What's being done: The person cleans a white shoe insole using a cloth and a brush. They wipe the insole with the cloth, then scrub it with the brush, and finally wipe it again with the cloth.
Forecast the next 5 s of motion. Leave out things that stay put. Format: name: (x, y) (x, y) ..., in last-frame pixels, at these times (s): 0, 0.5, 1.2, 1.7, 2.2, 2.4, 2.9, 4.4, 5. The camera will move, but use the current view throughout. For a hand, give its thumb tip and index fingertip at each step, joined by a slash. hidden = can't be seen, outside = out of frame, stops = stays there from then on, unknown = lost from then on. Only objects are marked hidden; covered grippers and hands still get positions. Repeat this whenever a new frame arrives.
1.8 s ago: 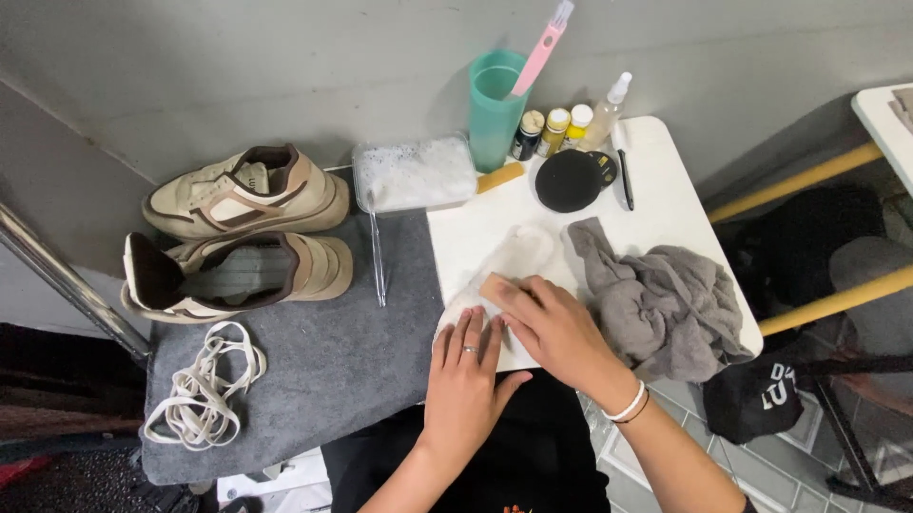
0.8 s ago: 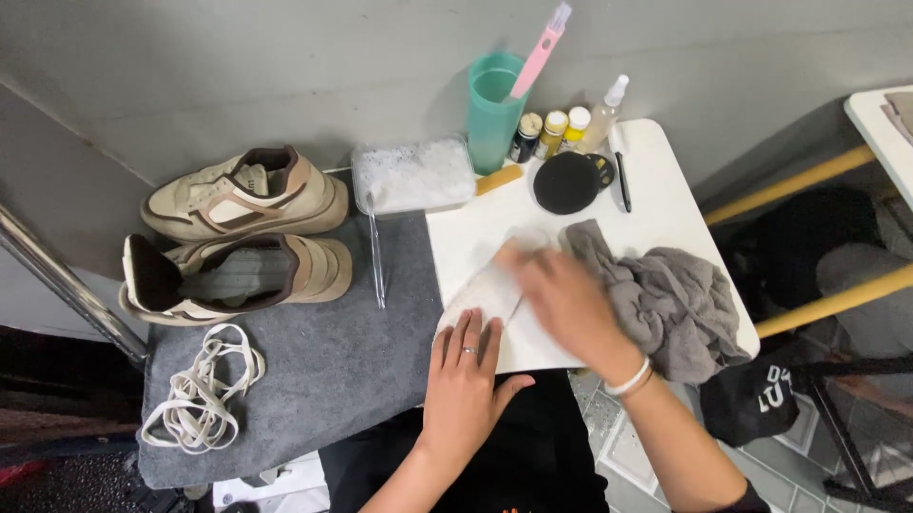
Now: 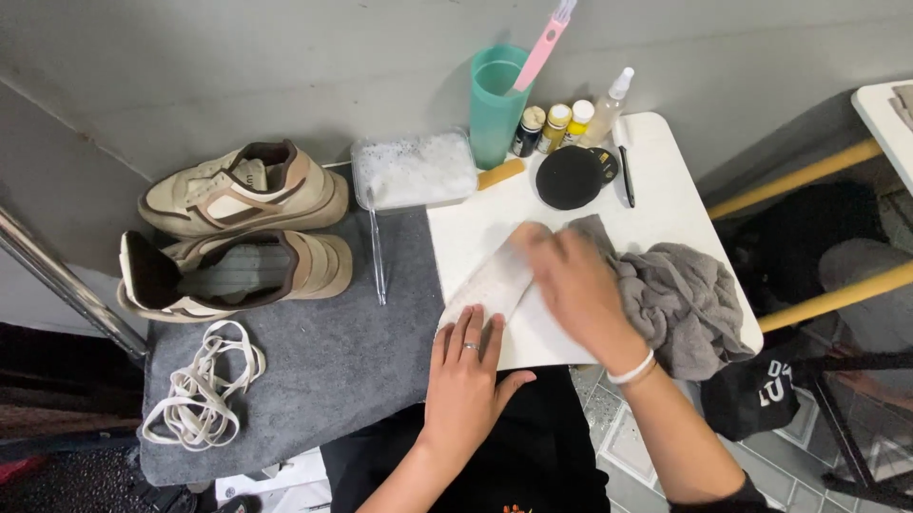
wooden brush with black bristles: (539, 247) (529, 257) (504, 286) (530, 252) (530, 256) (506, 283) (505, 286) (533, 259) (528, 267)
right hand: (543, 263)/(533, 244) (524, 282)/(521, 263) (503, 306)/(485, 277) (529, 265)/(524, 252) (534, 274)/(524, 253) (513, 308)/(505, 289) (505, 308)/(496, 280) (535, 281)/(530, 264) (528, 288)/(529, 278)

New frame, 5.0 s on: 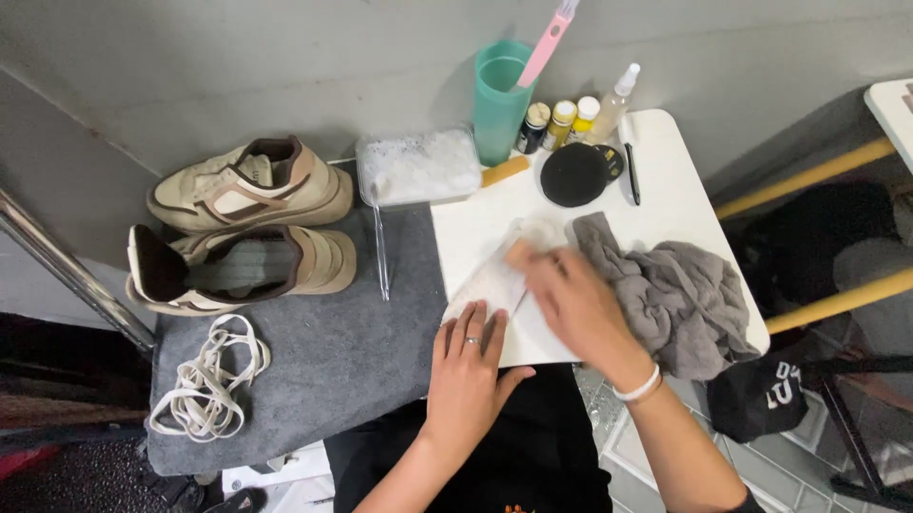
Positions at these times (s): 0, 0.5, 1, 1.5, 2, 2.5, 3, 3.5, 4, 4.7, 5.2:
wooden brush with black bristles: (532, 264) (546, 256) (524, 276) (511, 282) (541, 245) (534, 251) (509, 274) (522, 259) (547, 234) (502, 279) (556, 253)
left hand: (535, 367)/(500, 312) (534, 366)/(500, 312) (530, 367)/(498, 312) (532, 366)/(501, 312) (533, 366)/(500, 310) (531, 366)/(500, 310) (531, 365)/(500, 311) (530, 366)/(500, 310) (531, 367)/(500, 311) (528, 367)/(498, 315) (503, 344)/(485, 291)
right hand: (532, 285)/(532, 274) (548, 277)/(537, 248) (526, 300)/(519, 278) (512, 306)/(494, 276) (537, 267)/(535, 243) (530, 267)/(507, 247) (511, 298)/(503, 270) (525, 279)/(514, 263) (543, 255)/(545, 229) (501, 308)/(497, 289) (550, 271)/(567, 235)

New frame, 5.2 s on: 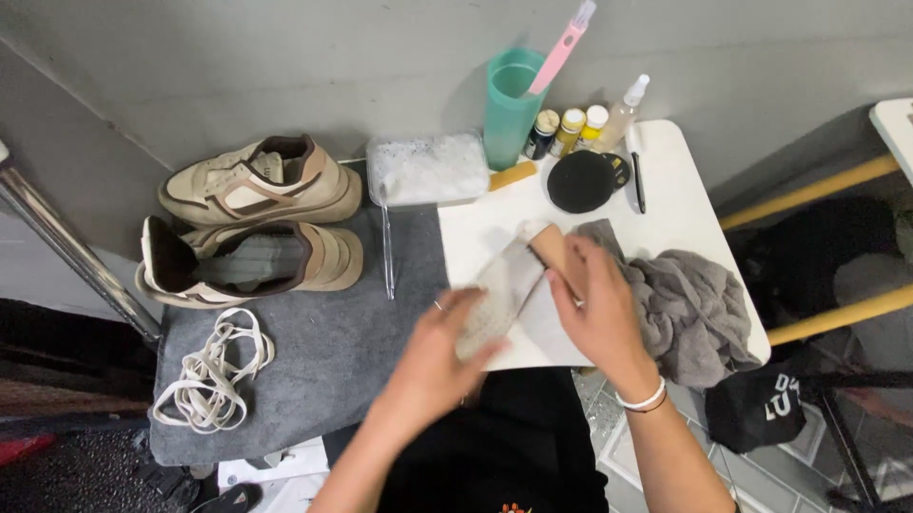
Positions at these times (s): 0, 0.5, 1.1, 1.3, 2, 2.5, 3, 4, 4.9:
wooden brush with black bristles: (559, 256) (538, 278) (497, 311) (517, 286) (487, 321) (478, 327) (508, 296) (483, 349) (494, 318)
white shoe insole: (501, 289) (499, 298) (496, 294) (495, 300) (495, 298) (496, 298) (491, 308) (493, 299) (490, 297)
left hand: (504, 345)/(488, 293) (563, 225)/(545, 248) (564, 242)/(526, 251) (567, 248)/(532, 251) (588, 253)/(532, 245) (596, 250)/(533, 242) (591, 250)/(529, 242) (581, 249)/(531, 237) (569, 254)/(529, 249)
right hand: (552, 274)/(570, 239) (530, 286)/(536, 274) (492, 328)/(485, 312) (516, 308)/(515, 295) (488, 343)/(484, 325) (484, 348)/(472, 331) (507, 316)/(509, 299) (492, 357)/(469, 337) (462, 339)/(490, 297)

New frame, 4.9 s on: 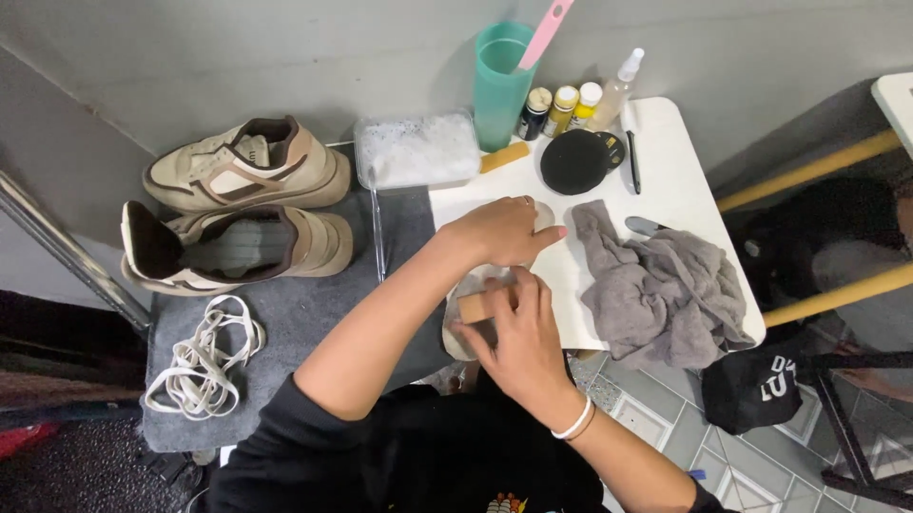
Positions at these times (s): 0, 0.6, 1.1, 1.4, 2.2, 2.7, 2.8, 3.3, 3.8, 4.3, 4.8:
wooden brush with black bristles: (491, 302) (499, 302) (482, 322) (492, 304) (488, 303) (489, 302) (500, 288) (501, 278) (493, 279) (495, 295) (498, 311)
left hand: (566, 236)/(526, 232) (560, 231)/(527, 227) (553, 217)/(523, 217) (557, 224)/(526, 222) (557, 226)/(527, 225) (551, 222)/(524, 223) (555, 231)/(525, 232) (530, 262)/(531, 230) (554, 207)/(525, 233) (557, 211)/(527, 228) (560, 217)/(531, 225)
right hand: (459, 323)/(486, 281) (485, 336)/(498, 273) (472, 356)/(477, 304) (473, 343)/(488, 299) (470, 331)/(491, 292) (472, 337)/(492, 297) (481, 318)/(503, 276) (482, 304)/(509, 271) (474, 306)/(501, 273) (481, 330)/(500, 287) (491, 349)/(500, 306)

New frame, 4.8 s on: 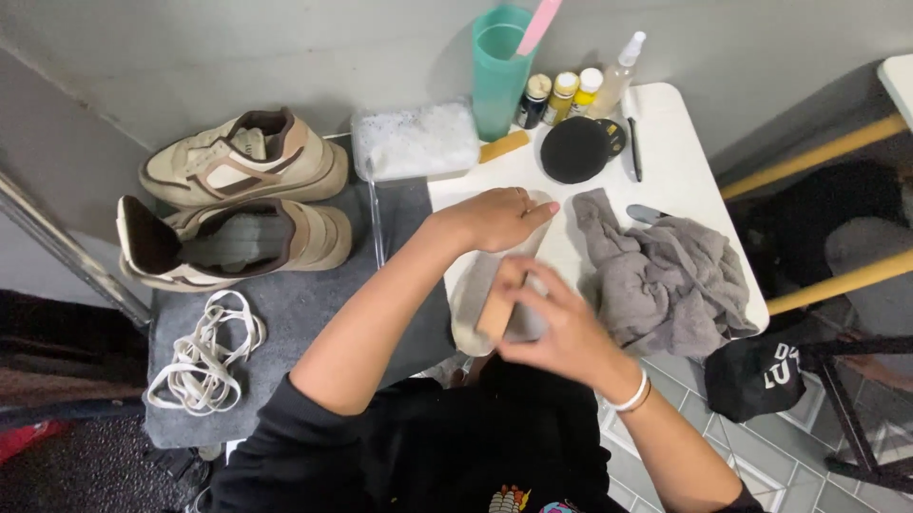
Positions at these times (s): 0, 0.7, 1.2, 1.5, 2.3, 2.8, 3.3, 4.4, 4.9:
wooden brush with black bristles: (499, 304) (513, 294) (501, 310) (498, 299) (489, 296) (494, 308) (527, 283) (536, 232) (530, 256)
white shoe insole: (491, 274) (491, 275) (491, 277) (491, 274) (491, 272) (491, 271) (496, 276) (507, 277) (507, 284)
left hand: (560, 208)/(532, 216) (557, 209)/(529, 210) (556, 209)/(528, 212) (553, 210)/(529, 216) (551, 199)/(527, 220) (556, 204)/(530, 218) (558, 210)/(533, 214) (483, 367)/(501, 344) (538, 387)/(509, 308)
right hand: (492, 342)/(501, 298) (499, 339)/(510, 294) (488, 338)/(507, 294) (486, 337)/(499, 292) (475, 329)/(491, 286) (486, 348)/(495, 303) (505, 317)/(526, 272) (537, 248)/(538, 217) (531, 272)/(529, 242)

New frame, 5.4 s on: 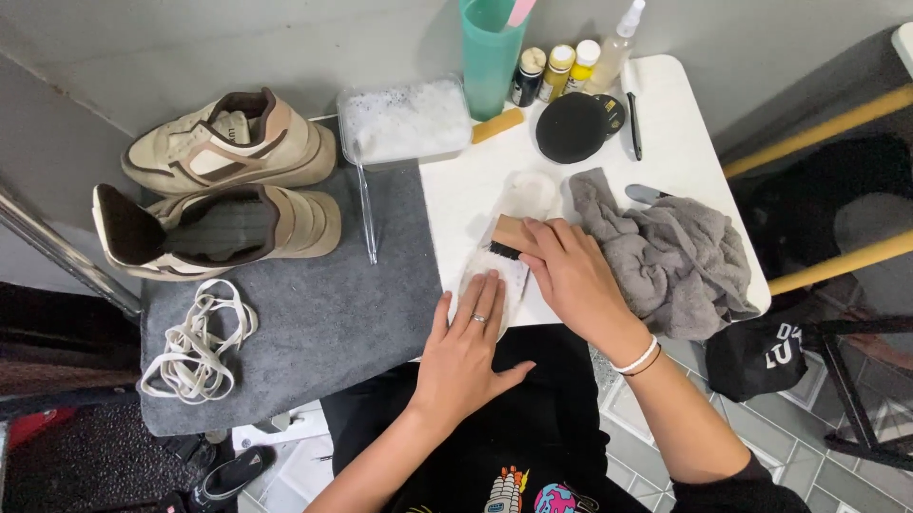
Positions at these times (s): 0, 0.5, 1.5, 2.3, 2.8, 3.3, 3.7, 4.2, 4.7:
wooden brush with black bristles: (524, 238) (524, 238) (529, 219) (516, 221) (527, 212) (527, 198) (535, 221) (532, 223) (533, 241)
left hand: (534, 362)/(501, 281) (526, 368)/(495, 306) (485, 339)/(489, 315) (473, 336)/(488, 311) (475, 337)/(488, 311) (476, 337)/(488, 311) (476, 337)/(487, 311) (475, 337)/(488, 311) (554, 419)/(558, 420)
right hand: (525, 257)/(525, 223) (526, 257)/(525, 222) (531, 237)/(539, 210) (514, 238)/(521, 209) (525, 231)/(534, 204) (525, 216)/(537, 190) (540, 237)/(541, 209) (534, 240)/(536, 212) (548, 241)/(530, 228)

